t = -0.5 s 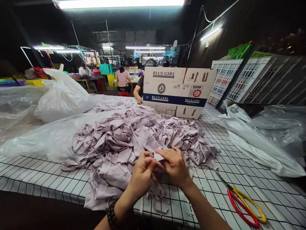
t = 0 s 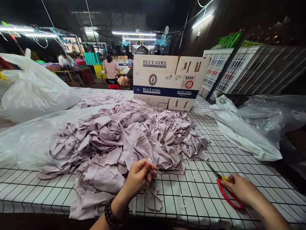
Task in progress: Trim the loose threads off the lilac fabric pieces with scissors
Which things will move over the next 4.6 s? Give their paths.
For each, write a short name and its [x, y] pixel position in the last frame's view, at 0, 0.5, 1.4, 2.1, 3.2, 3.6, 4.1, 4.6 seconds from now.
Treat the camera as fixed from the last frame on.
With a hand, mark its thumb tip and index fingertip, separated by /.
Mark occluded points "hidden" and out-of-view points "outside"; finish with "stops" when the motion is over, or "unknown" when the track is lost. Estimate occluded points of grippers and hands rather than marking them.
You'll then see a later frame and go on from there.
red and yellow scissors: [224, 183] [208, 178] [175, 169] [175, 172] [158, 158] [151, 154] [152, 163] [173, 124]
lilac fabric piece: [140, 146] [142, 144] [140, 146] [140, 145] [141, 153] [141, 165] [139, 182] [171, 148]
left hand: [154, 162]/[156, 171] [163, 162]/[168, 168] [160, 165]/[164, 176] [160, 165]/[166, 176] [169, 194]/[169, 203] [133, 155]/[134, 155] [144, 153]/[145, 157] [182, 148]/[189, 165]

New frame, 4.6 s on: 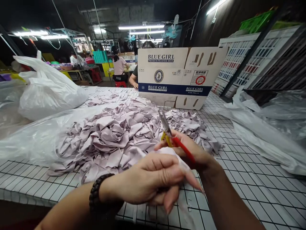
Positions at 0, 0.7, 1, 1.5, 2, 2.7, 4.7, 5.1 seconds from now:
red and yellow scissors: [172, 137] [171, 158] [180, 163] [178, 178] [177, 178] [177, 179] hidden [228, 203]
lilac fabric piece: [172, 160] [157, 167] [155, 168] [156, 181] [156, 185] [155, 185] [134, 104] [138, 106]
left hand: [185, 166]/[194, 188] [159, 157]/[163, 167] [151, 154]/[156, 165] [157, 159]/[154, 177] [156, 163]/[158, 176] [157, 161]/[160, 175] [137, 99]/[130, 100] [133, 92]/[131, 99]
right hand: [166, 150]/[165, 142] [154, 157]/[164, 151] [163, 163]/[170, 157] [169, 177]/[179, 172] [169, 175]/[181, 174] [169, 176]/[183, 177] unknown

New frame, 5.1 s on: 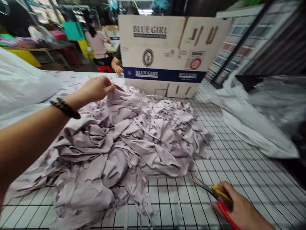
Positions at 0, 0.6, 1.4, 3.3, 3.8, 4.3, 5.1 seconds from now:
red and yellow scissors: [219, 197] [245, 187] [277, 218] [243, 185] [236, 198] [225, 215] [182, 198]
lilac fabric piece: [155, 160] [160, 153] [156, 162] [160, 153] [157, 154] [161, 156] [161, 158]
left hand: [114, 82]/[112, 92] [182, 183]/[181, 173] [128, 187]/[138, 190] [157, 182]/[162, 184] [152, 185]/[156, 194] [161, 181]/[167, 189] [161, 184]/[160, 201]
right hand: [213, 199]/[219, 197] [247, 187]/[254, 192] [191, 155]/[188, 157] [228, 176]/[233, 181] unknown

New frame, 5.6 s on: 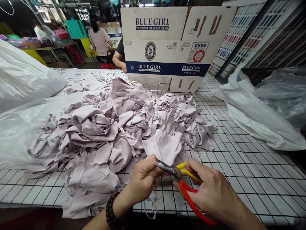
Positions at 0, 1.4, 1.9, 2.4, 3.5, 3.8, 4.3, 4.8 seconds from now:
red and yellow scissors: [183, 180] hidden [252, 188] [252, 188] [252, 188] [252, 188] [250, 188] [244, 183]
lilac fabric piece: [164, 146] [164, 148] [160, 152] [149, 161] [174, 163] [167, 163] [185, 173] [184, 174]
left hand: [164, 166]/[168, 177] [172, 174]/[174, 184] [121, 145]/[123, 148] [146, 147]/[147, 142] [177, 162]/[183, 172] [169, 159]/[171, 165] [171, 165]/[168, 172] [174, 168]/[172, 175]

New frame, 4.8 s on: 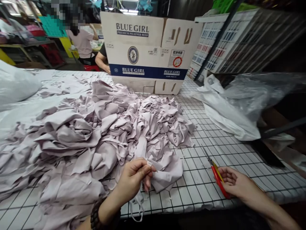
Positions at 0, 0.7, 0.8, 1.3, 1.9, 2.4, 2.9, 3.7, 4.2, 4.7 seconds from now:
red and yellow scissors: [216, 171] [165, 176] [165, 176] [164, 176] [165, 177] [204, 164] [213, 167] [229, 173] stops
lilac fabric piece: [164, 171] [152, 177] [152, 177] [152, 177] [152, 176] [157, 170] [153, 174] [148, 182] [148, 180] [139, 183]
left hand: [154, 166]/[155, 173] [149, 164]/[149, 177] [149, 164]/[148, 177] [147, 165]/[147, 178] [147, 167]/[149, 178] [143, 164]/[145, 174] [129, 176]/[124, 190] [115, 200]/[122, 195] [136, 184]/[132, 186] [129, 161]/[131, 169]
right hand: [212, 181]/[215, 176] [161, 178]/[171, 174] [161, 178]/[170, 173] [159, 178]/[173, 175] [163, 176]/[175, 177] [195, 161]/[208, 168] unknown

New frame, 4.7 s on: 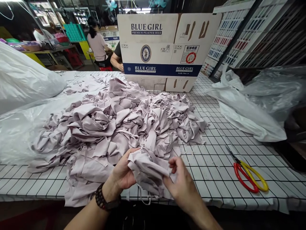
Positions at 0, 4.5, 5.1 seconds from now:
lilac fabric piece: [149, 170] [156, 129] [157, 162]
left hand: [141, 150]/[142, 156] [146, 94]/[154, 103] [183, 179]/[179, 190]

